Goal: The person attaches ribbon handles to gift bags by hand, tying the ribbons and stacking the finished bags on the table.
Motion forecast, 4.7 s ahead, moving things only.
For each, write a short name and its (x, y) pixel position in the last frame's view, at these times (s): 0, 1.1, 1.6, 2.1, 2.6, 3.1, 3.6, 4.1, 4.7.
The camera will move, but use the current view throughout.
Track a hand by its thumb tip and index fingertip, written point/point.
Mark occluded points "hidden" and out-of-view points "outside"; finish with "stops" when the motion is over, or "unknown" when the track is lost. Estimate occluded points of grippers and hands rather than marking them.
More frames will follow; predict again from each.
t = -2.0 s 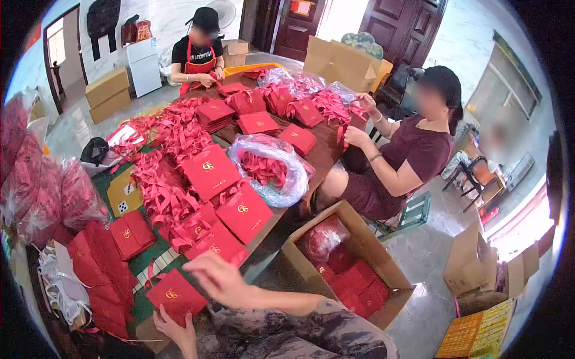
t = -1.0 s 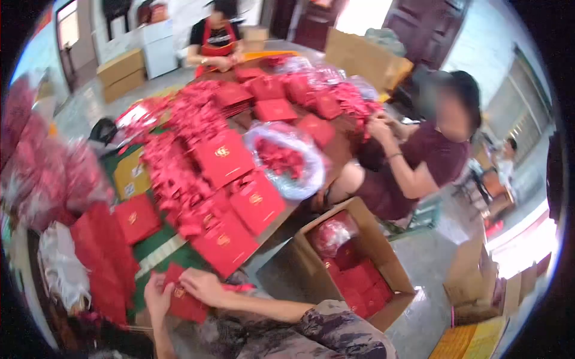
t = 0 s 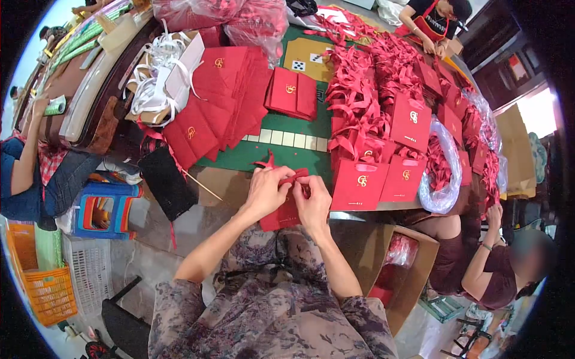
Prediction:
red gift bag with gold logo: (284, 203) (281, 205) (280, 203) (276, 195) (273, 191) (280, 191) (276, 192) (274, 192) (283, 191)
red ribbon handle: (304, 190) (309, 205) (310, 212) (296, 193) (297, 190) (311, 178) (288, 164) (286, 168) (291, 166)
left hand: (286, 185)/(290, 174) (286, 193)/(287, 185) (287, 192)/(290, 189) (280, 179)/(279, 172) (279, 170)/(277, 162) (282, 168)/(282, 160) (261, 180)/(258, 164) (261, 181)/(257, 169) (265, 184)/(266, 177)
right hand: (298, 184)/(302, 181) (308, 179)/(308, 175) (295, 184)/(297, 183) (313, 140)/(317, 136) (310, 220)/(315, 214) (327, 202)/(333, 200) (280, 187)/(277, 179) (274, 182)/(276, 177) (275, 182)/(278, 180)

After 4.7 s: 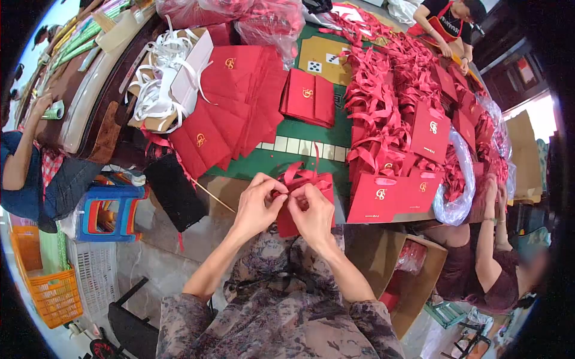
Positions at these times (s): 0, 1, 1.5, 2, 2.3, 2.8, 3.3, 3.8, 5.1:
red gift bag with gold logo: (301, 206) (296, 218) (299, 218) (299, 220) (292, 225) (293, 226) (296, 227) (300, 211) (323, 176)
red ribbon handle: (310, 180) (301, 209) (310, 212) (303, 192) (299, 199) (305, 204) (308, 206) (311, 192) (320, 144)
left hand: (282, 199)/(284, 192) (290, 197)/(292, 193) (295, 197)/(298, 196) (287, 194)/(289, 192) (281, 193)/(282, 189) (302, 188)/(296, 179) (305, 186)/(304, 182) (299, 202)/(278, 170) (303, 181)/(302, 168)
right hand: (293, 197)/(296, 195) (302, 191)/(302, 188) (302, 194)/(299, 198) (311, 159)/(310, 163) (320, 161)/(323, 160) (325, 193)/(333, 195) (315, 183)/(312, 175) (324, 172)/(320, 173) (366, 213)/(369, 207)

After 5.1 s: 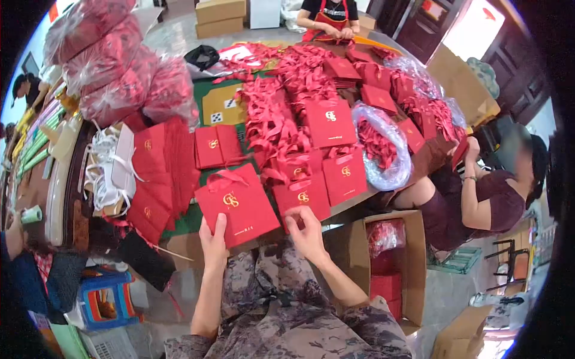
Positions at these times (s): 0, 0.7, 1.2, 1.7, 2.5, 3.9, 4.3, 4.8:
red gift bag with gold logo: (236, 205) (331, 115) (333, 123) stops
red gift bag with gold logo: (217, 145) (217, 145) (217, 145) (217, 145) (223, 169) (236, 215) (233, 214) (233, 219)
red ribbon handle: (223, 181) (325, 90) (330, 104) (330, 104) (330, 104) (330, 104) hidden hidden
red ribbon handle: hidden hidden hidden hidden hidden hidden (378, 154) (344, 203)
left hand: (220, 215)/(219, 205) (318, 124)/(312, 111) (269, 150)/(261, 136) (222, 161)/(217, 161) (213, 185)/(206, 178) (230, 233)/(211, 218) (229, 234)/(212, 218) (247, 223)/(240, 204)
right hand: (288, 218)/(288, 213) (358, 126)/(360, 120) (357, 138)/(363, 132) (237, 183)/(234, 162) (238, 192)/(235, 171) (375, 157)/(374, 152) (376, 155)/(378, 153) (334, 193)/(333, 190)

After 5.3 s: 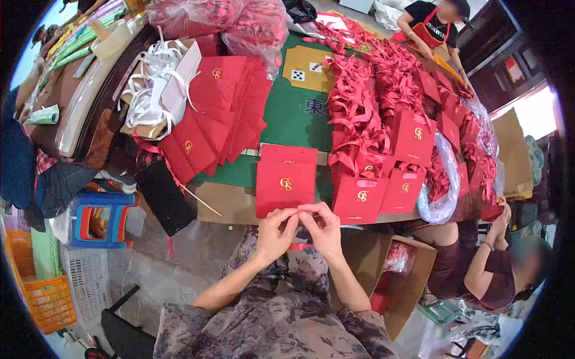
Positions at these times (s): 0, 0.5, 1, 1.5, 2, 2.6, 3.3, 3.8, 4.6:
red gift bag with gold logo: (286, 188) (289, 192) (286, 197) (291, 200) (288, 204) (287, 209) (280, 202) (282, 208) (277, 203)
red ribbon handle: (300, 244) (298, 231) (298, 230) (299, 230) (299, 231) (300, 233) (300, 219) (297, 224) (301, 202)
left hand: (296, 216)/(297, 208) (292, 183)/(290, 159) (290, 185)/(288, 172) (291, 187)/(297, 176) (291, 185)/(296, 178) (292, 185)/(290, 181) (286, 185)/(288, 180) (289, 195)/(293, 192) (283, 179)/(282, 171)
right hand: (301, 215)/(300, 209) (309, 178)/(308, 172) (303, 185)/(307, 184) (304, 188)/(306, 187) (302, 189)/(305, 188) (299, 189)/(304, 189) (314, 172)/(315, 169) (302, 192)/(300, 188) (322, 211)/(320, 204)

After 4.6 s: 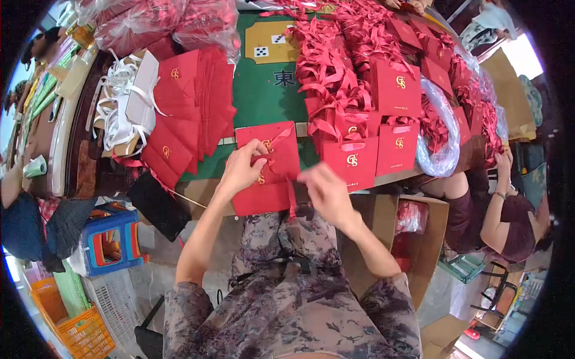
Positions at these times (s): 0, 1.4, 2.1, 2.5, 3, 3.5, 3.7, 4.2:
red gift bag with gold logo: (263, 186) (256, 197) (267, 193) (264, 198) (266, 204) (273, 201) (272, 202) (277, 197)
red ribbon handle: (287, 180) (271, 164) (278, 166) (277, 199) (271, 177) (274, 177) (274, 181) (278, 173)
left hand: (263, 161)/(261, 152) (246, 187)/(241, 174) (251, 185)/(251, 181) (253, 185)/(254, 181) (255, 183)/(252, 178) (265, 148)/(264, 141) (263, 150)/(263, 147) (280, 155)/(280, 158)
right hand: (308, 186)/(303, 179) (256, 182)/(260, 179) (260, 181)/(265, 180) (267, 174)/(271, 170) (273, 141)/(275, 144) (282, 142)/(284, 137) (294, 168)/(303, 159) (286, 161)/(289, 157)

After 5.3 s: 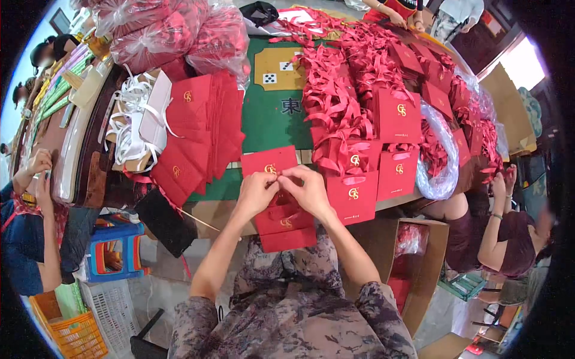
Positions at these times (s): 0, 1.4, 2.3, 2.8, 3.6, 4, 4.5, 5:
red gift bag with gold logo: (285, 223) (235, 181) (263, 205) (263, 205) (263, 205) (258, 205) (262, 213) (277, 217)
red gift bag with ribbon handles: (351, 198) (351, 199) (352, 145) (348, 105) stops
red ribbon handle: (283, 205) (243, 163) (277, 176) stops
red ribbon handle: hidden hidden hidden (432, 149) (298, 213) (292, 235) (292, 239) (292, 241)
left hand: (278, 182)/(273, 183) (234, 214)/(232, 188) (326, 155)/(325, 146) (330, 107)/(326, 107) (284, 212)/(291, 210) (283, 209)/(282, 203) (275, 200)/(271, 186) (281, 207)/(278, 202)
right hand: (282, 178)/(284, 173) (364, 213)/(383, 206) (384, 174)/(390, 167) (430, 152)/(432, 151) (297, 208)/(300, 204) (294, 211)/(293, 205) (287, 201)/(290, 199) (288, 205)/(294, 201)

